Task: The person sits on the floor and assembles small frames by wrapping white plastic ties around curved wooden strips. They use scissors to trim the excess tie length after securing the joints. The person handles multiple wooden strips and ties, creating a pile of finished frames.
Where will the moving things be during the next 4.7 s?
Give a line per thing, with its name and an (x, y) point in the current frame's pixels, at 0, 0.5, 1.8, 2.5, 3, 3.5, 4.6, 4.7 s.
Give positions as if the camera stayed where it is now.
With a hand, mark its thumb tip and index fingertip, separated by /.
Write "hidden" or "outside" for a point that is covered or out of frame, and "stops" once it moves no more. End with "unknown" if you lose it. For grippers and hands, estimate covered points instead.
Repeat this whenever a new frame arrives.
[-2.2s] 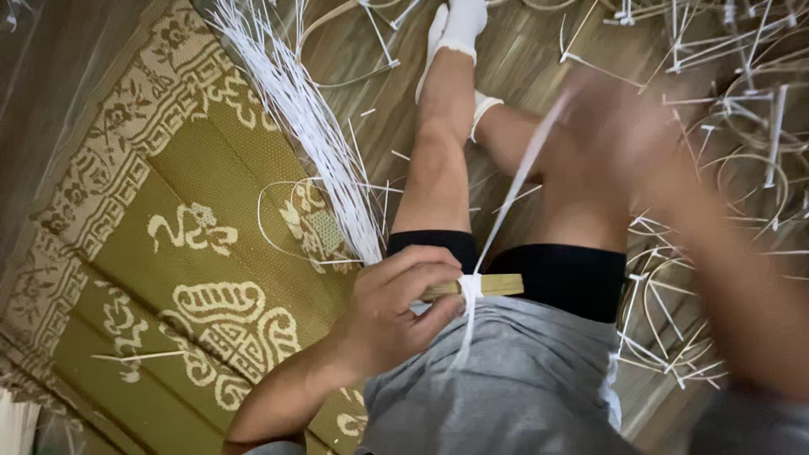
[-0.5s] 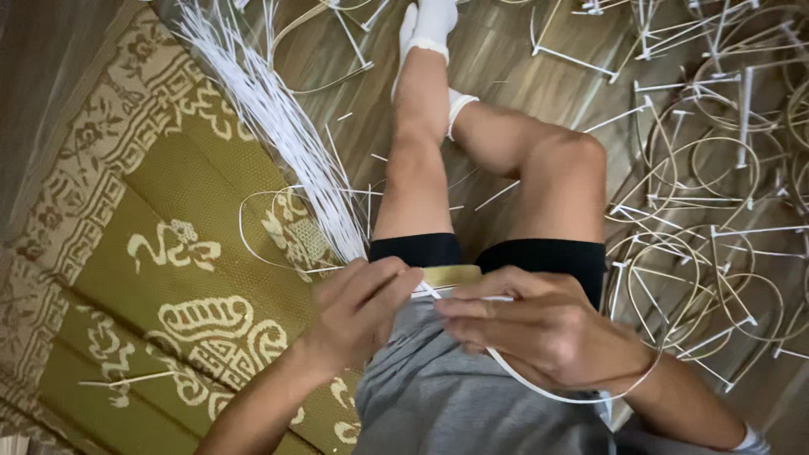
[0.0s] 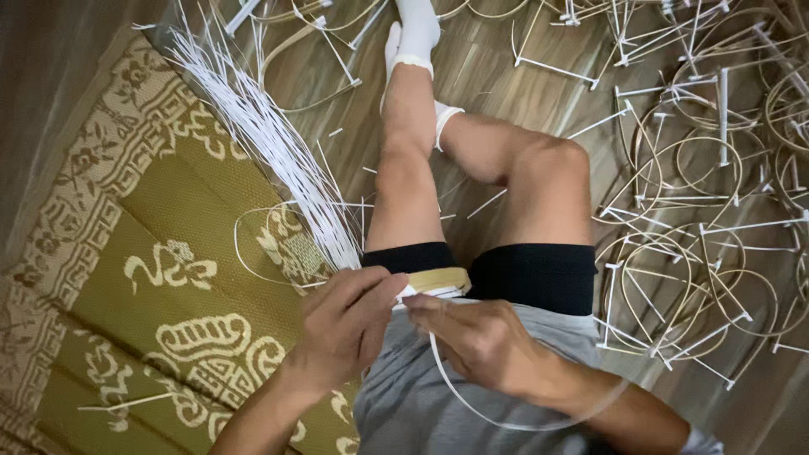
U-shaped wooden frame with white crossbars: (427, 281) (430, 280) (426, 277) (387, 247) (384, 254) (387, 258) (352, 266) (350, 266)
white plastic tie: (487, 417) (412, 291) (390, 326) (287, 358) (317, 238) (301, 342) (293, 343) (292, 344)
left hand: (388, 291)/(398, 269) (426, 296)/(407, 268) (409, 300)/(407, 296) (306, 304)/(287, 295) (349, 279)/(343, 271) (369, 279)/(365, 275) (344, 303)/(348, 291) (344, 295)/(345, 288)
right hand: (428, 324)/(412, 305) (486, 382)/(432, 339) (433, 296)/(432, 235) (415, 246)/(407, 226) (406, 255)/(400, 236) (396, 265)/(390, 244) (377, 278)/(363, 267) (375, 280)/(358, 268)

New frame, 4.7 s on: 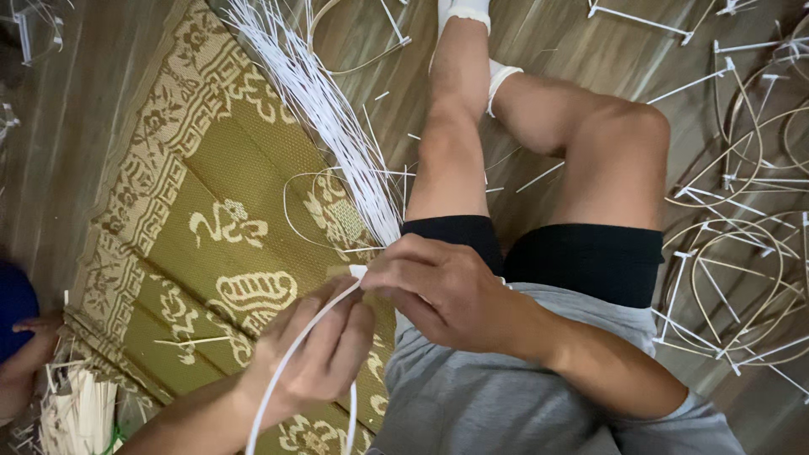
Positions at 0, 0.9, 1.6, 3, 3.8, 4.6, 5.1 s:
U-shaped wooden frame with white crossbars: (360, 273) (355, 280) (358, 282) (374, 294) (397, 297) (403, 305) (419, 364)
white plastic tie: (293, 351) (301, 360) (303, 359) (351, 369) (399, 326) (337, 253) (338, 421)
left hand: (353, 300)/(353, 295) (348, 309)/(350, 307) (338, 313)/(339, 308) (338, 321)/(354, 305) (329, 264)/(330, 268) (386, 291)/(395, 284) (405, 360)/(392, 342)
right hand: (385, 289)/(366, 278) (376, 300)/(361, 287) (382, 312)/(357, 299) (396, 307)/(386, 295) (438, 306)/(420, 308) (437, 325)/(427, 321) (463, 329)/(428, 333)

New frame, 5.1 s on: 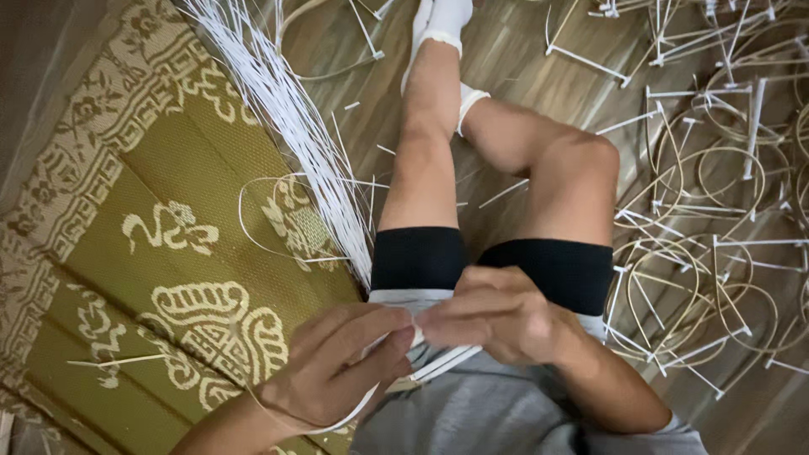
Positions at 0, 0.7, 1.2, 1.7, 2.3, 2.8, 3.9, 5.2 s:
U-shaped wooden frame with white crossbars: (423, 354) (440, 274) (450, 311) (460, 323) (460, 271) (304, 289) (402, 338) (401, 345)
white plastic tie: (348, 415) (373, 410) (435, 381) (441, 393) (429, 268) (333, 230) (437, 346) (402, 369)
left hand: (409, 352)/(401, 332) (415, 336)/(411, 318) (390, 338)/(398, 318) (424, 325)/(422, 346) (411, 283)/(405, 279) (350, 249)/(347, 237) (418, 349)/(421, 341) (482, 396)/(488, 374)
right hand: (460, 321)/(431, 324) (446, 330)/(436, 310) (425, 349)/(421, 357) (434, 363)/(443, 382) (418, 310)/(415, 323) (520, 269)/(505, 248) (498, 353)/(481, 336) (500, 359)/(484, 345)

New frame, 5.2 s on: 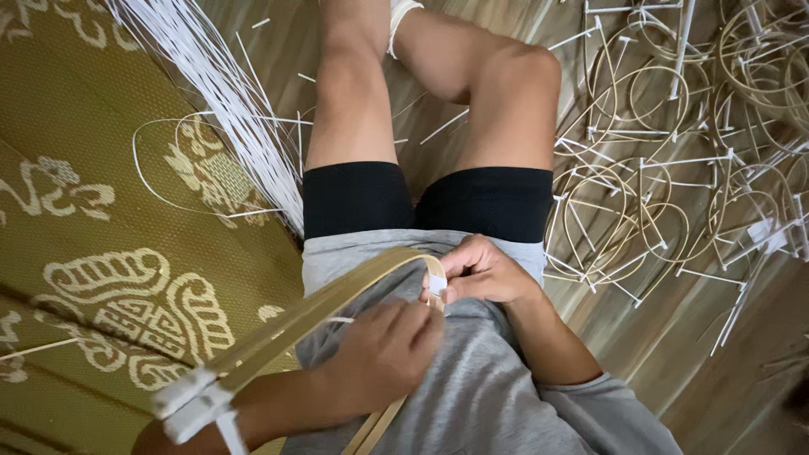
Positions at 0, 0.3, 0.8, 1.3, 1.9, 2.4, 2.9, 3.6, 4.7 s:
U-shaped wooden frame with white crossbars: (341, 297) (341, 298) (331, 291) (328, 285) (331, 289) (327, 279) (327, 280) (329, 296) (327, 311)
white plastic tie: (344, 321) (338, 322) (332, 308) (332, 313) (334, 330) (337, 305) (430, 285) hidden (436, 300)
left hand: (431, 336)/(435, 314) (426, 342)/(429, 319) (430, 320)/(434, 297) (429, 328)/(432, 308) (422, 345)/(432, 313) (434, 326)/(434, 313) (426, 309)/(424, 293) (440, 291)/(432, 281) (411, 307)/(414, 293)

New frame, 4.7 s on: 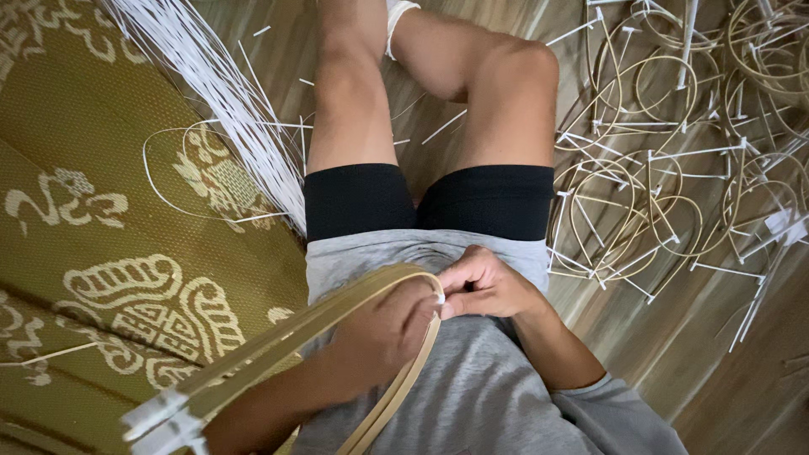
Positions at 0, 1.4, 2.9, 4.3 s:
U-shaped wooden frame with white crossbars: (331, 313) (350, 302) (451, 164) (425, 170)
white plastic tie: (439, 300) (345, 231) (457, 279) (415, 288)
left hand: (413, 308)/(417, 294) (411, 267)/(423, 273) (495, 233)/(493, 229) (486, 215)/(483, 210)
right hand: (441, 313)/(426, 300) (426, 301)/(413, 292) (519, 257)/(524, 254) (497, 284)/(504, 307)

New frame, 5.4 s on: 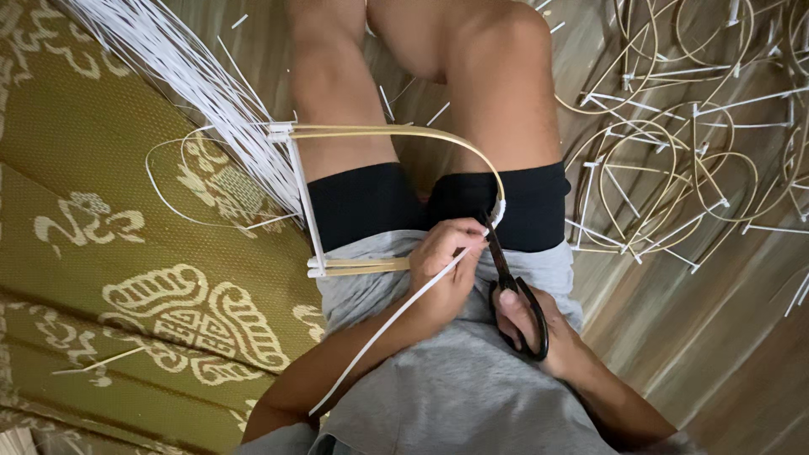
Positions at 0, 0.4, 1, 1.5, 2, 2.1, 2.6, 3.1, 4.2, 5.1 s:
U-shaped wooden frame with white crossbars: (394, 196) (402, 191) (375, 199) (354, 216) (354, 216) (354, 216) (354, 216) (354, 216) (389, 201) (330, 239)
white plastic tie: (392, 318) (377, 315) (355, 245) (371, 278) (480, 253) (499, 255) (493, 309) (495, 304) (459, 318) (408, 260)
black scissors: (508, 288) (620, 215) (580, 202) hidden hidden hidden hidden hidden hidden hidden
left hand: (482, 243)/(478, 240) (472, 236)/(464, 232) (450, 266)/(438, 260) (425, 288)/(424, 287) (342, 251)/(347, 253) (356, 255)/(360, 254) (479, 299)/(475, 298) (482, 306)/(479, 301) (359, 267)/(380, 268) (332, 289)/(359, 293)
right hand: (508, 288)/(509, 321) (597, 231)/(583, 237) (571, 214)/(571, 202) (524, 321)/(507, 314) (657, 265)/(650, 253) (668, 263)/(664, 244) (506, 324)/(497, 305) (501, 316)/(491, 296) (408, 297)/(433, 291) (401, 278)/(388, 271)

